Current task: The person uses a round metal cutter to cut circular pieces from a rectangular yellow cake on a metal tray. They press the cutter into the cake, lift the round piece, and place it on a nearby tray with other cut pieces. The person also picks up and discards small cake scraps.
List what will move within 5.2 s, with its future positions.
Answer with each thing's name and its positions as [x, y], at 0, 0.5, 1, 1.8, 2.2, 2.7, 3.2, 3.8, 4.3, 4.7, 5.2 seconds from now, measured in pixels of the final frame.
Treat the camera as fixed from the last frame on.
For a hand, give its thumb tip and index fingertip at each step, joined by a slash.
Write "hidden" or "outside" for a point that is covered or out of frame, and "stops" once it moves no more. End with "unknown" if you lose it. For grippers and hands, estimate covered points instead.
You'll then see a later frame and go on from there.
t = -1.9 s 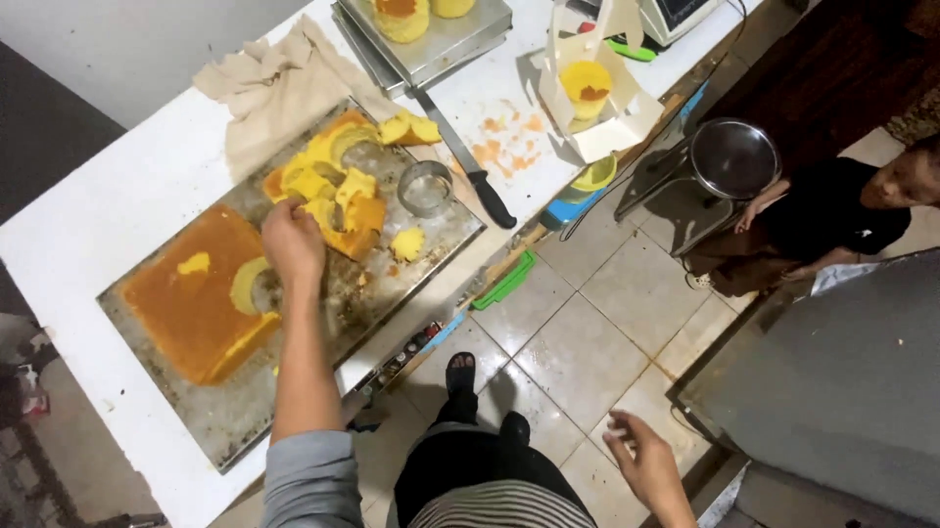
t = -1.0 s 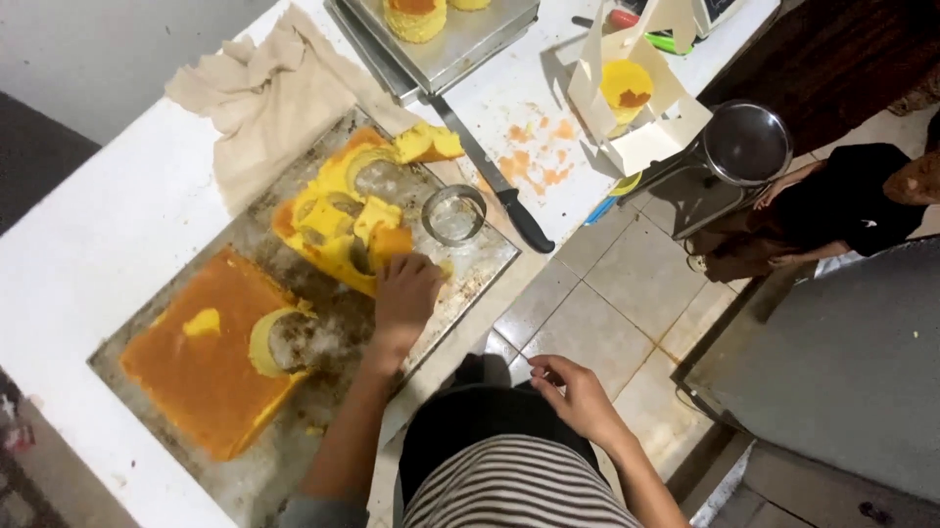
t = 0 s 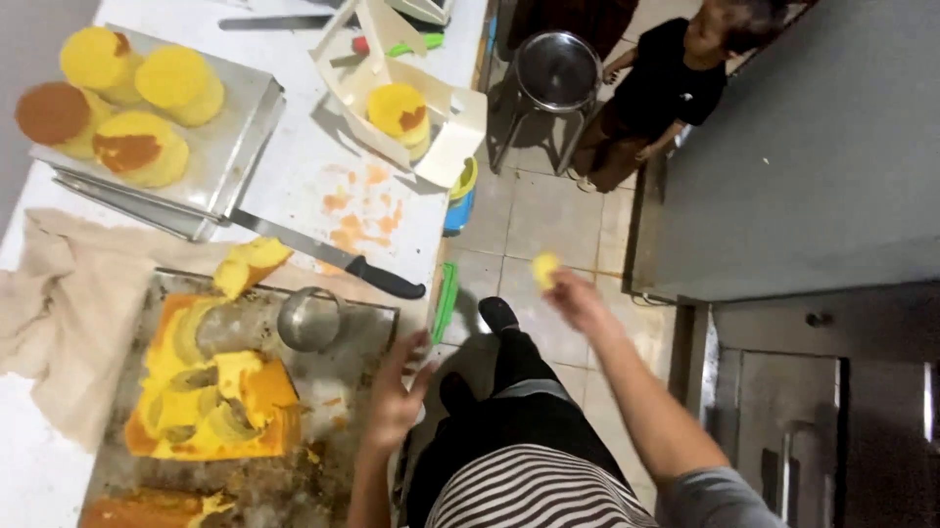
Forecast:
yellow cake scrap: [545, 270] [644, 149] [648, 99] [627, 108] [606, 111] [493, 226] [407, 317] [360, 405] [326, 399] [326, 399] [335, 398]
tiny yellow cake morsel: hidden hidden hidden hidden hidden hidden hidden [344, 440] [337, 483] [404, 503] outside
left hand: [432, 363]/[426, 333] [425, 306]/[423, 291] [434, 286]/[426, 276] [406, 314]/[400, 306] [407, 312]/[401, 303] [427, 285]/[420, 281] [399, 318]/[382, 322] [326, 437]/[333, 431] [330, 492]/[330, 477] [397, 511]/[392, 499] outside
right hand: [552, 274]/[550, 272] [643, 155]/[639, 156] [646, 109]/[646, 106] [626, 119]/[628, 117] [623, 114]/[598, 123] [493, 216]/[486, 212] [403, 309]/[387, 298] [355, 397]/[351, 392] [373, 442]/[386, 450] [401, 450]/[387, 457] [339, 379]/[338, 364]

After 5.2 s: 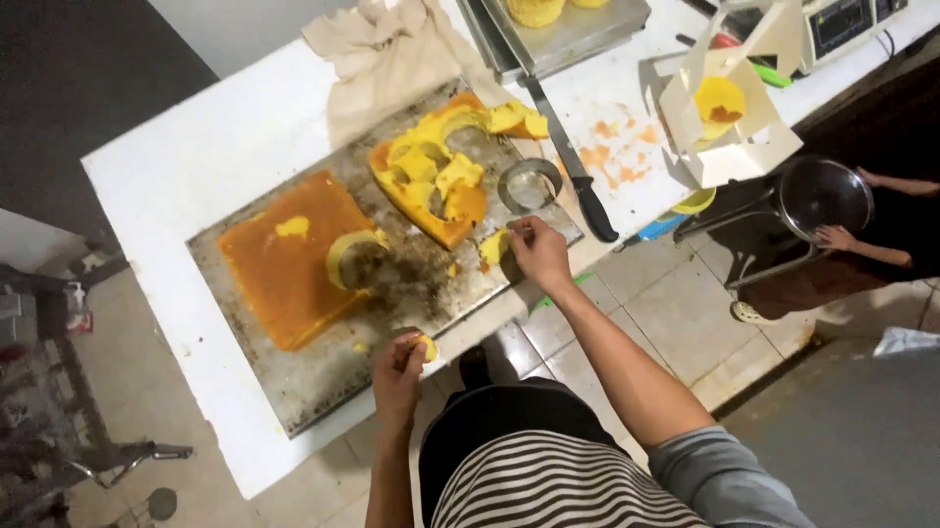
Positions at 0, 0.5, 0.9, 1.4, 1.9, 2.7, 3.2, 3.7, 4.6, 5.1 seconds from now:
yellow cake scrap: [493, 246] [519, 247] [909, 178] hidden hidden hidden hidden hidden hidden hidden
tiny yellow cake morsel: [426, 348] [439, 312] [433, 289] [459, 260] [463, 280] [456, 483] outside outside outside outside
left hand: [422, 343]/[418, 335] [431, 309]/[433, 302] [424, 287]/[420, 283] [459, 264]/[449, 259] [461, 284]/[455, 280] [449, 490]/[444, 483] outside outside outside outside
right hand: [510, 236]/[514, 227] [530, 241]/[540, 245] [886, 213]/[897, 194] [924, 184]/[914, 172] [749, 297]/[732, 286] [535, 361]/[511, 353] outside outside outside outside

